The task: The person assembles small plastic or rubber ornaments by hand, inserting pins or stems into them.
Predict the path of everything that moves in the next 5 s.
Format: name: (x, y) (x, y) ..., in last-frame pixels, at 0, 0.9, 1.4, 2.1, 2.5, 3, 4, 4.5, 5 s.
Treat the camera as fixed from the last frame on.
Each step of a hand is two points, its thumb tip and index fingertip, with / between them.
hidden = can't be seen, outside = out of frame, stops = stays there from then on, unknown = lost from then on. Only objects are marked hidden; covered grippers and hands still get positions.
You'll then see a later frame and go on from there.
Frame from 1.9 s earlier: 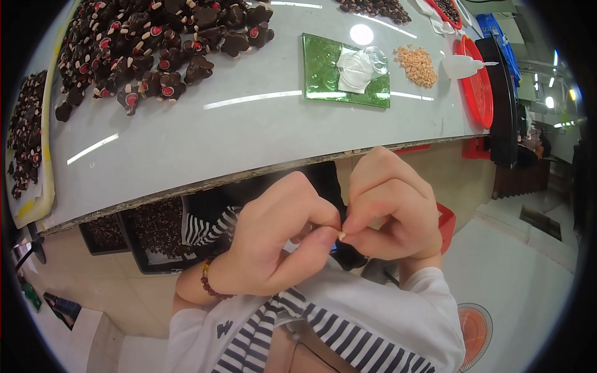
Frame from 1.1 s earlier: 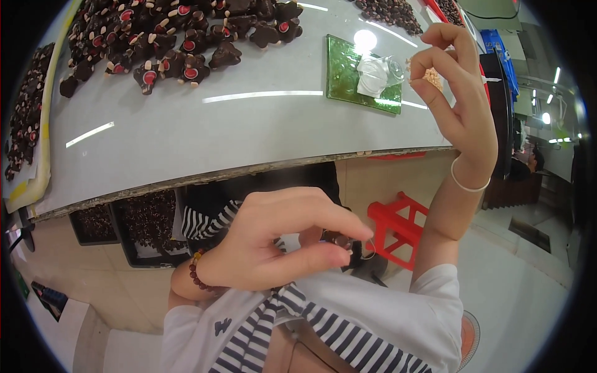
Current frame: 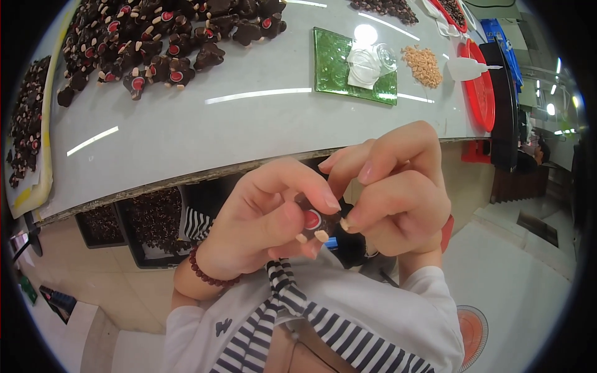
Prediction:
brown figurine with red badge: (314, 220) (329, 233) (311, 237) (296, 214) (351, 238) (323, 219) (335, 216) (344, 225) (344, 228)
small dark brown limb piece: hidden hidden hidden hidden (363, 232) (361, 213) (401, 201) hidden hidden
left hand: (283, 213)/(327, 204) (307, 232)/(339, 218) (294, 239)/(321, 225) (325, 227)/(329, 204) (346, 239)/(347, 222) (342, 228)/(340, 206) (336, 260)/(340, 188) (350, 265)/(354, 201) (346, 243)/(362, 207)
right hand: (340, 200)/(362, 218) (342, 228)/(357, 215) (429, 28)/(426, 19) (392, 188)/(400, 184) (366, 219)/(373, 219) (376, 184)/(387, 183) (400, 174)/(409, 178) (368, 219)/(372, 228) (358, 221)/(364, 232)

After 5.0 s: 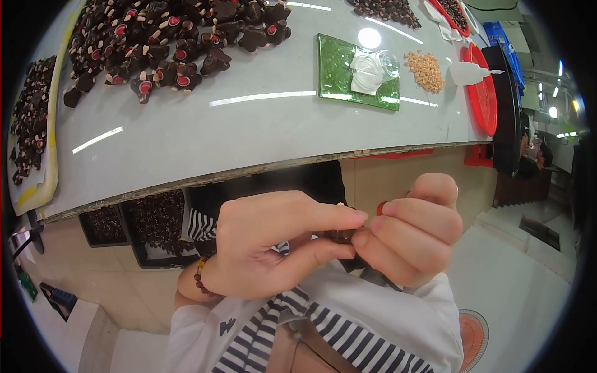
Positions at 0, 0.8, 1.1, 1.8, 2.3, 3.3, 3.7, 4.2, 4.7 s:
brown figurine with red badge: hidden hidden hidden hidden hidden (212, 122) (187, 133) hidden hidden
bunch of brown figurines: hidden (168, 78) (168, 78) (174, 93) (204, 86) stops
right hand: (354, 227)/(359, 238) (421, 122)/(422, 119) (416, 126)/(416, 123) (409, 130)/(412, 125) (422, 136)/(427, 130) (437, 95)/(440, 93) (441, 102)/(443, 97) (436, 126)/(444, 123) (352, 209)/(365, 216)

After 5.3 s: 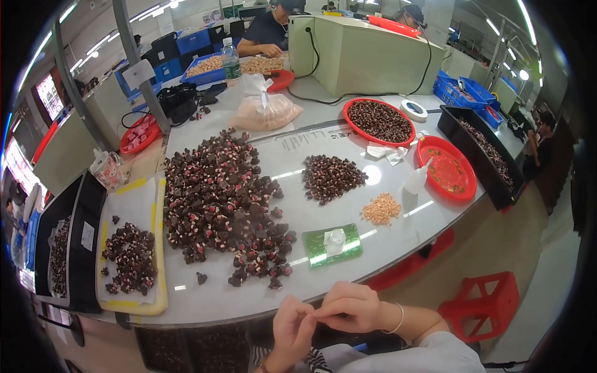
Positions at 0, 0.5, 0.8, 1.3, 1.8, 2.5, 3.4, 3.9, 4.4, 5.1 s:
brown figurine with red badge: hidden hidden hidden hidden hidden hidden (300, 327) (281, 304) (295, 305) (293, 321)
left hand: (315, 315)/(314, 317) (304, 338)/(304, 335) (246, 340)/(246, 339) (207, 275)/(209, 276) (202, 293)/(205, 292) (280, 352)/(285, 342) (300, 331)/(307, 323) (268, 304)/(279, 296) (285, 307)/(291, 299) (291, 324)/(303, 316)
right hand: (324, 318)/(323, 313) (350, 320)/(353, 316) (419, 301)/(416, 304) (365, 291)/(359, 295) (366, 316)/(361, 315) (402, 254)/(405, 251) (354, 236)/(349, 234) (300, 304)/(299, 302) (306, 305)/(307, 301) (372, 183)/(372, 176)

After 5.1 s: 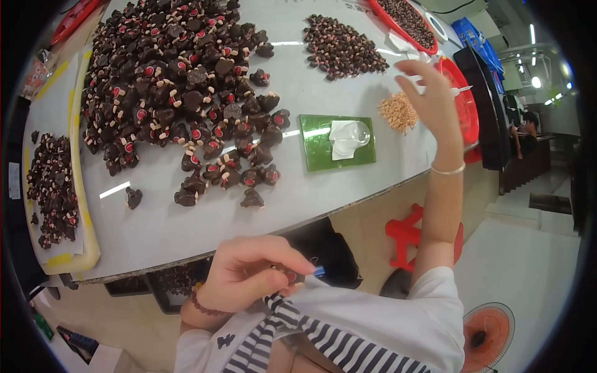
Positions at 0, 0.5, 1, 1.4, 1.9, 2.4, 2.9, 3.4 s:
brown figurine with red badge: (289, 275) (267, 263) (302, 245) (292, 245) (291, 251) (271, 261) (298, 248) (307, 251)
small dark brown limb piece: hidden (392, 76) (310, 238) (314, 241) (394, 149) (375, 132) (383, 224) hidden
left hand: (286, 280)/(306, 268) (268, 263)/(286, 251) (302, 252)/(303, 234) (303, 254)/(305, 239) (292, 258)/(302, 231) (255, 270)/(271, 243) (302, 275)/(301, 221) (321, 287)/(307, 231)
right hand: (404, 76)/(404, 68) (395, 88)/(395, 80) (315, 238)/(313, 236) (320, 239)/(320, 233) (393, 159)/(398, 155) (382, 139)/(386, 137) (370, 211)/(383, 206) (327, 243)/(328, 248)

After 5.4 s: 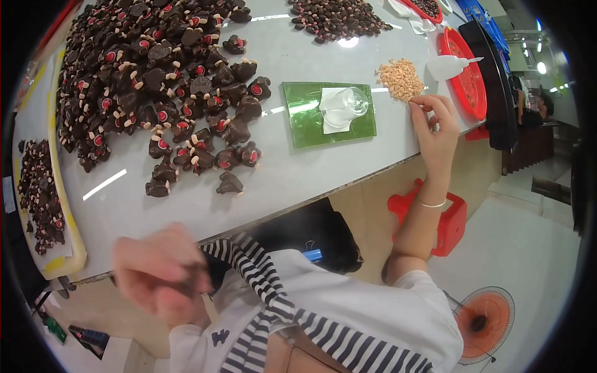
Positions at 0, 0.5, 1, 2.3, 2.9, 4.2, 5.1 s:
brown figurine with red badge: (189, 280) (288, 273) (258, 263) (277, 255) (280, 257) (271, 251) (262, 257)
small beige plastic piece: hidden hidden hidden (296, 253) (297, 251) (296, 251) (355, 208)
left hand: (161, 314)/(165, 252) (299, 283)/(307, 257) (255, 280)/(278, 237) (295, 272)/(271, 239) (294, 257)/(280, 240) (290, 270)/(262, 232) (260, 298)/(244, 230)
right hand: (418, 108)/(422, 102) (399, 119)/(402, 111) (381, 104)/(378, 98) (302, 257)/(313, 246) (300, 250)/(311, 242) (300, 255)/(302, 242) (355, 208)/(350, 206)

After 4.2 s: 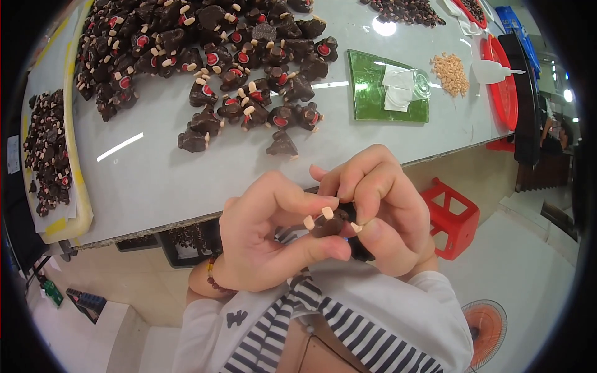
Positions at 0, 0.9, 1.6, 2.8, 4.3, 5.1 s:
brown figurine with red badge: (326, 224) (327, 229) (332, 236) (74, 69) hidden hidden
small beige plastic piece: (356, 227) (419, 188) (408, 193) hidden (327, 188) (361, 198)
left hand: (344, 248)/(319, 202) (322, 276)/(304, 196) (340, 292)/(320, 201) (68, 70)/(81, 42) outside (211, 159)/(190, 141)
right hand: (362, 231)/(362, 218) (421, 188)/(414, 185) (412, 189)/(405, 188) (344, 201)/(346, 199) (341, 181)/(344, 180) (369, 182)/(380, 184)

